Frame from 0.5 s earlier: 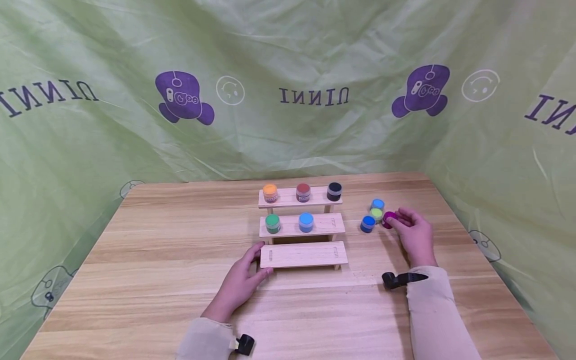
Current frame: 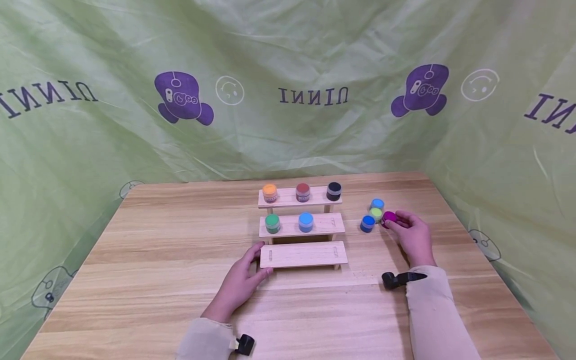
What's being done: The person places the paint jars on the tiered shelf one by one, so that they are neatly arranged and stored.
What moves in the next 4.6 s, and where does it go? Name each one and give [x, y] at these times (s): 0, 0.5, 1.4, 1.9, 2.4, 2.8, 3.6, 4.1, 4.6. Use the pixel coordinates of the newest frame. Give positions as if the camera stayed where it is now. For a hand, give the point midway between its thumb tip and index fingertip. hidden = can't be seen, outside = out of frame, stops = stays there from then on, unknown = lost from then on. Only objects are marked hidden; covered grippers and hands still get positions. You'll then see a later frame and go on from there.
magenta paint jar: [388, 219] [389, 219] [391, 215] [386, 211] [374, 212] [364, 213] [346, 218] [340, 220] [338, 219]
right hand: [394, 217] [393, 218] [394, 213] [386, 210] [375, 210] [365, 212] [347, 217] [342, 218] [341, 218]

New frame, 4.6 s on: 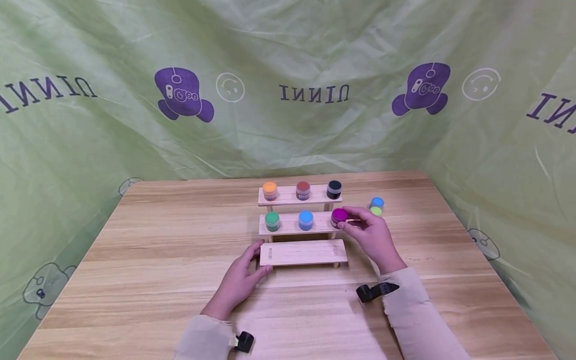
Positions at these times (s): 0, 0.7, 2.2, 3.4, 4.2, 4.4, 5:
right hand: [341, 216] [341, 216] [360, 211] [366, 213] [364, 216] [364, 216] [363, 220]

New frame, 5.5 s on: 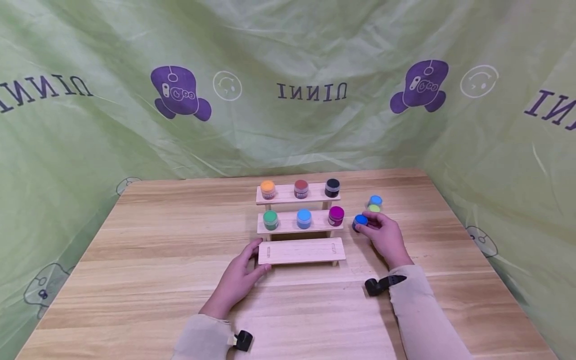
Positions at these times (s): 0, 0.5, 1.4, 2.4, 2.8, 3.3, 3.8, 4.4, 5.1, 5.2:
dark blue paint jar: [360, 222] [359, 217] [359, 213] [347, 215] [334, 220] [320, 229] [308, 235] [291, 246] [279, 251] [277, 251]
right hand: [361, 219] [358, 216] [358, 211] [345, 214] [332, 221] [318, 230] [305, 236] [288, 247] [276, 251] [274, 251]

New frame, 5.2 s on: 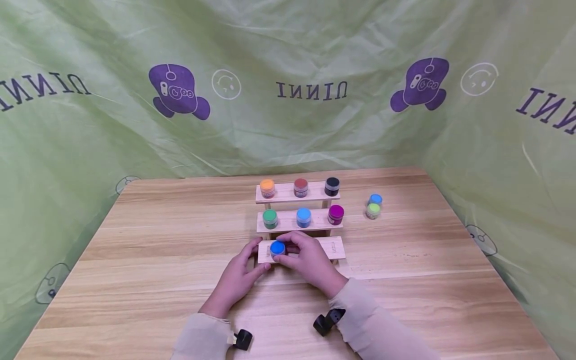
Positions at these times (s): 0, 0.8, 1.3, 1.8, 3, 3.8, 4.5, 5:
right hand: [274, 251] [269, 248] [270, 248] [274, 250] [300, 229] [327, 211] [351, 201] [358, 199]

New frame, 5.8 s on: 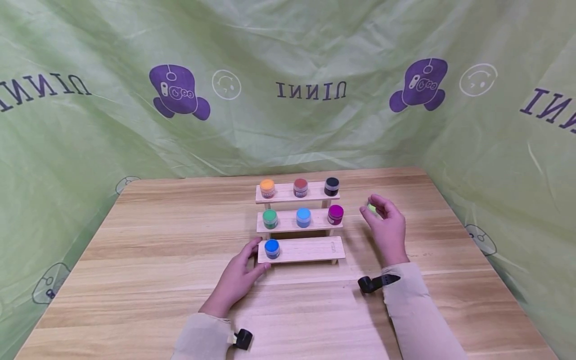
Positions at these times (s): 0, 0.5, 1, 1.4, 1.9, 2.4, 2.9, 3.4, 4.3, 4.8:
lime green paint jar: [372, 209] [372, 209] [372, 210] [372, 210] [373, 210] [373, 210] [371, 212] [370, 217] [363, 226] [353, 233]
right hand: [367, 201] [373, 204] [377, 206] [377, 206] [376, 208] [375, 208] [374, 210] [373, 213] [364, 224] [356, 232]

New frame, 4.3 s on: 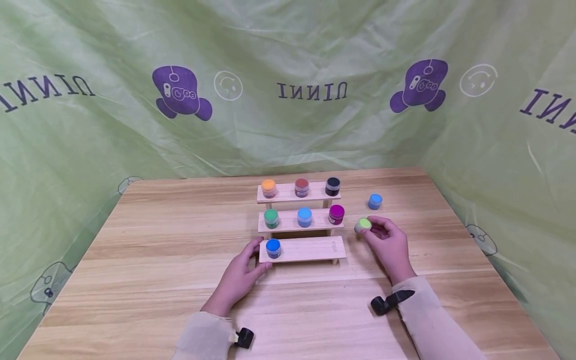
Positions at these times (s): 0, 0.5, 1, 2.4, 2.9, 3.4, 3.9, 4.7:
lime green paint jar: [364, 226] [354, 233] [342, 239] [312, 244] [308, 244] stops
right hand: [365, 224] [356, 232] [345, 239] [312, 245] [307, 246] [307, 247] [309, 245] [331, 235]

